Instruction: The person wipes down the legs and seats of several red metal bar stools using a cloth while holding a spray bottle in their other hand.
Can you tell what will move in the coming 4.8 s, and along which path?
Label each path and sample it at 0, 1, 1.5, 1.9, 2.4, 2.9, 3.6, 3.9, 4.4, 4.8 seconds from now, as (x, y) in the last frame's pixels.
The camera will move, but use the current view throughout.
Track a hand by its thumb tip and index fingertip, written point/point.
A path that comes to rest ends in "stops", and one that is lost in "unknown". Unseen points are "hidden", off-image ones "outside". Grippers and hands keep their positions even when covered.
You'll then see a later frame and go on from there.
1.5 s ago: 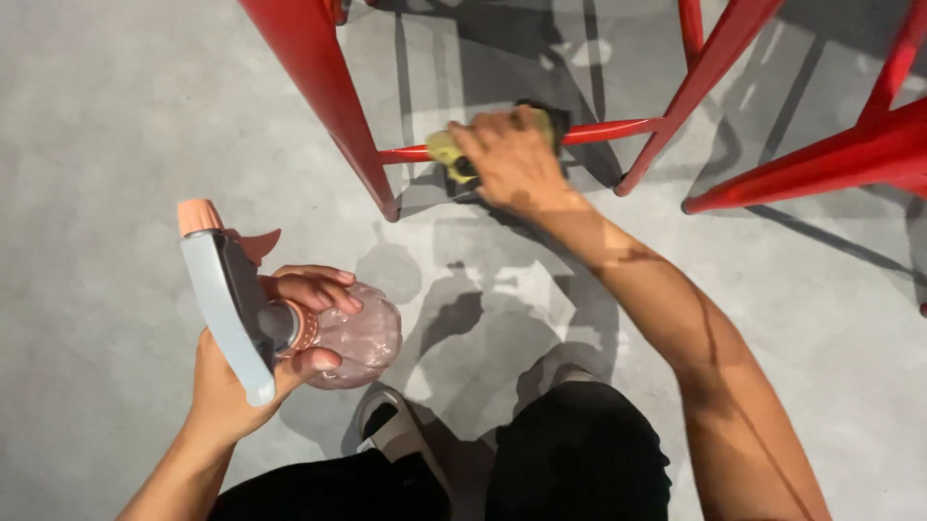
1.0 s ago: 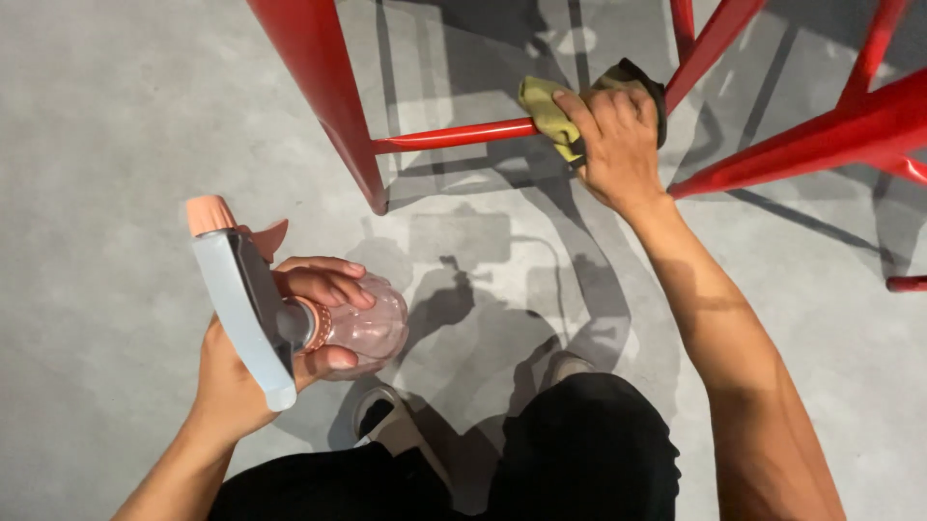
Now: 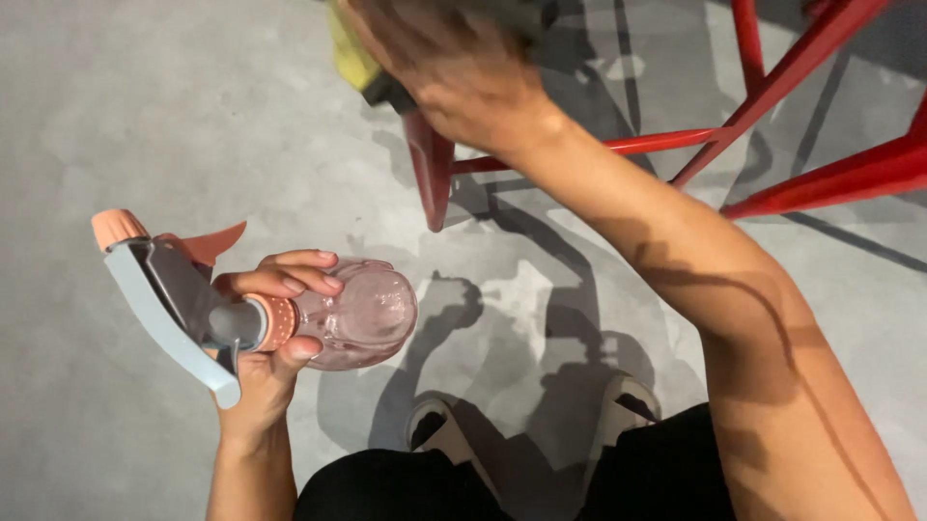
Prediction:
left hand: (322, 350)/(293, 295) (403, 364)/(374, 324) outside/(366, 520) unknown
right hand: (420, 70)/(380, 17) (633, 181)/(618, 124) (736, 146)/(672, 142) unknown

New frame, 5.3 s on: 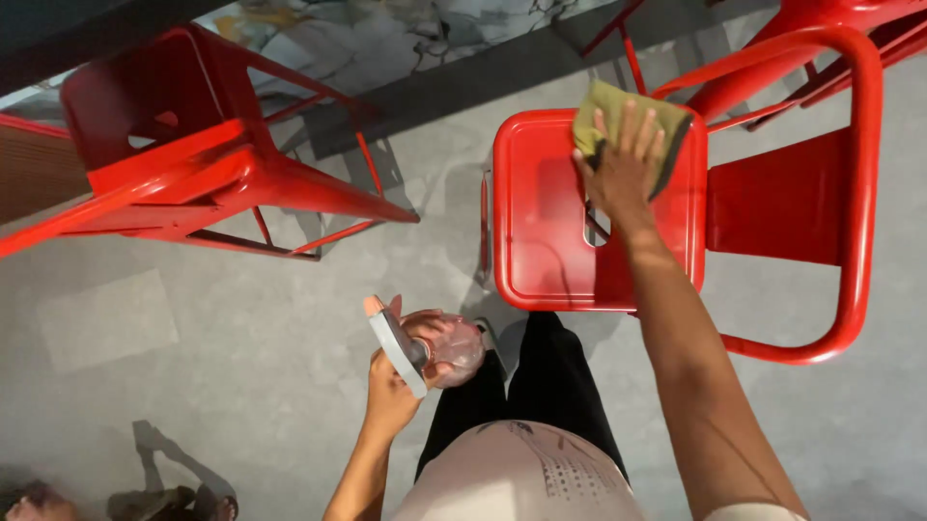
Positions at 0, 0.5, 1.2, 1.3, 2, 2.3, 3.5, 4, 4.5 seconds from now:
left hand: (457, 362)/(436, 338) (473, 350)/(444, 334) (476, 359)/(449, 335) (475, 357)/(448, 334) (455, 368)/(431, 334) (446, 354)/(400, 293) (460, 407)/(463, 379) (492, 438)/(479, 421) (441, 440)/(431, 424)
right hand: (574, 152)/(599, 108) (566, 188)/(578, 143) (589, 218)/(620, 180) (536, 237)/(547, 188) (493, 205)/(489, 160) (535, 144)/(541, 97) (588, 297)/(584, 272) unknown

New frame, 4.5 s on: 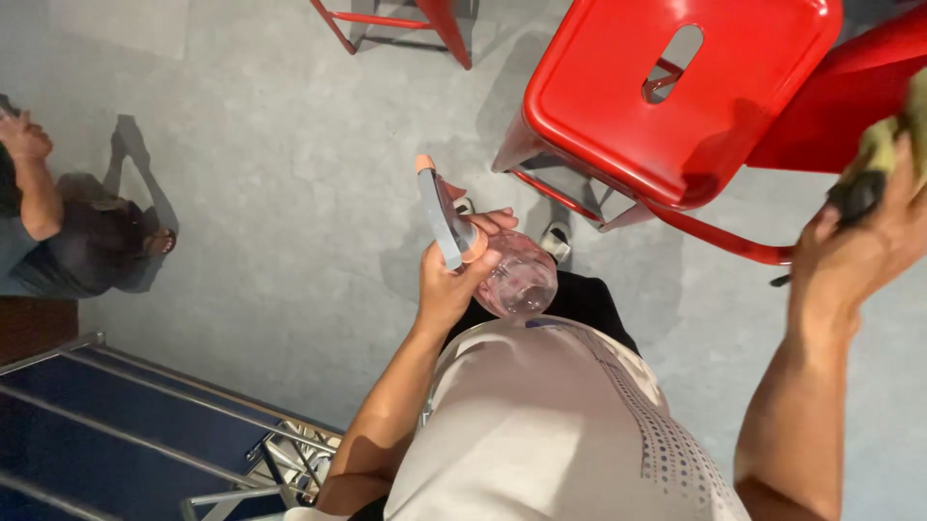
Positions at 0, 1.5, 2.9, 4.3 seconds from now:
left hand: (500, 253)/(494, 236) (451, 180)/(460, 139) (442, 217)/(441, 203) (427, 207)/(428, 186)
right hand: (831, 212)/(868, 162) (612, 111)/(595, 24) (554, 172)/(544, 138) (617, 33)/(646, 10)

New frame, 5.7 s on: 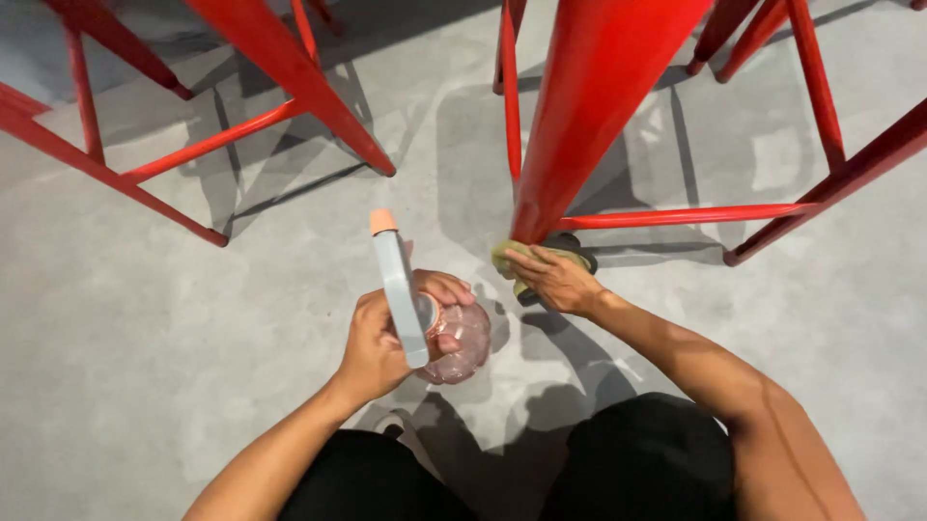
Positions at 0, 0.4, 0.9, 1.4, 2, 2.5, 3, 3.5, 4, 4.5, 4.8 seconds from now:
left hand: (463, 340)/(446, 300) (489, 314)/(472, 283) (486, 300)/(470, 271) (490, 308)/(463, 293) (488, 314)/(465, 293) (481, 306)/(471, 269) (477, 312)/(463, 276) (454, 334)/(434, 296) (509, 300)/(500, 278) (500, 285)/(490, 272) (508, 281)/(496, 272)
right hand: (542, 283)/(519, 260) (572, 243)/(577, 197) (693, 185)/(697, 166) (582, 241)/(580, 188) (584, 219)/(566, 190) (738, 174)/(743, 162) (645, 106)/(635, 66) (529, 248)/(500, 229) outside outside (859, 156)/outside

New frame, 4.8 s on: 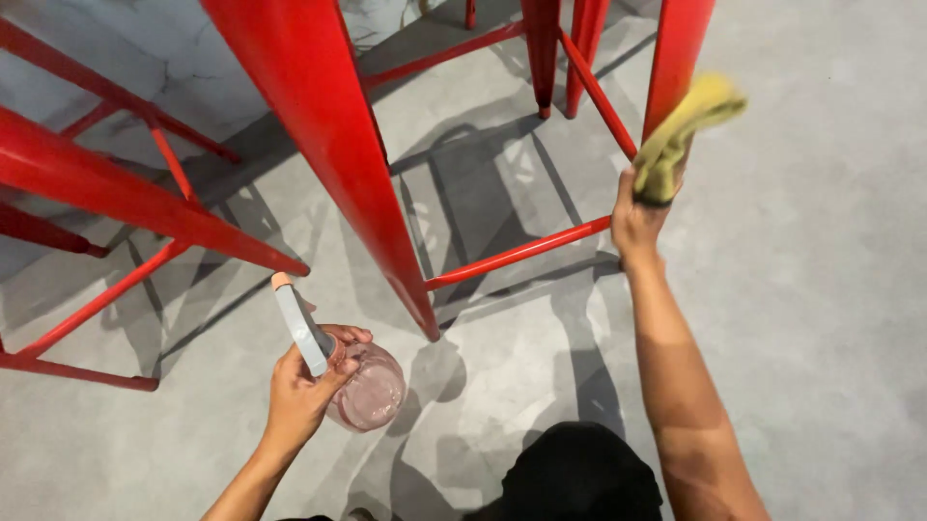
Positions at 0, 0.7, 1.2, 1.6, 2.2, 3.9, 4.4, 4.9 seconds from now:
left hand: (353, 360)/(342, 355) (355, 356)/(342, 335) (354, 360)/(332, 347) (340, 370)/(319, 365) (339, 368)/(330, 343) (378, 359)/(376, 337) (363, 364)/(353, 357) (370, 366)/(363, 332)
right hand: (630, 169)/(671, 143) (642, 113)/(675, 75) (480, 269)/(472, 236) (535, 244)/(533, 224) (525, 258)/(509, 225) unknown

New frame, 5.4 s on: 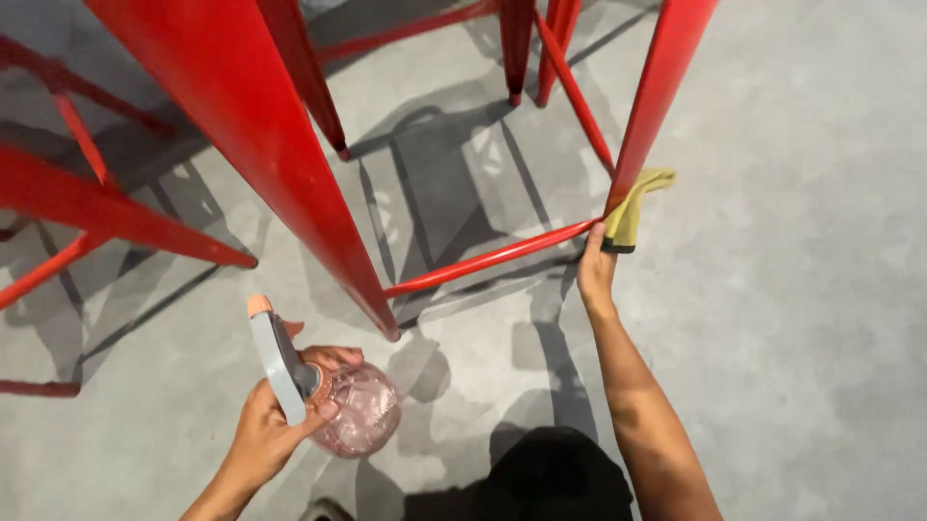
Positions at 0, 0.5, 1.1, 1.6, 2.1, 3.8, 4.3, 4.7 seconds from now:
left hand: (340, 408)/(333, 369) (330, 429)/(321, 407) (315, 461)/(314, 424) (292, 462)/(299, 404) (290, 477)/(289, 419) (382, 343)/(390, 304) (343, 352)/(341, 312) (342, 339)/(336, 296)
right hand: (602, 218)/(606, 204) (626, 63)/(673, 9) (312, 93)/(238, 32) (459, 114)/(410, 87) (373, 316)/(341, 297) unknown

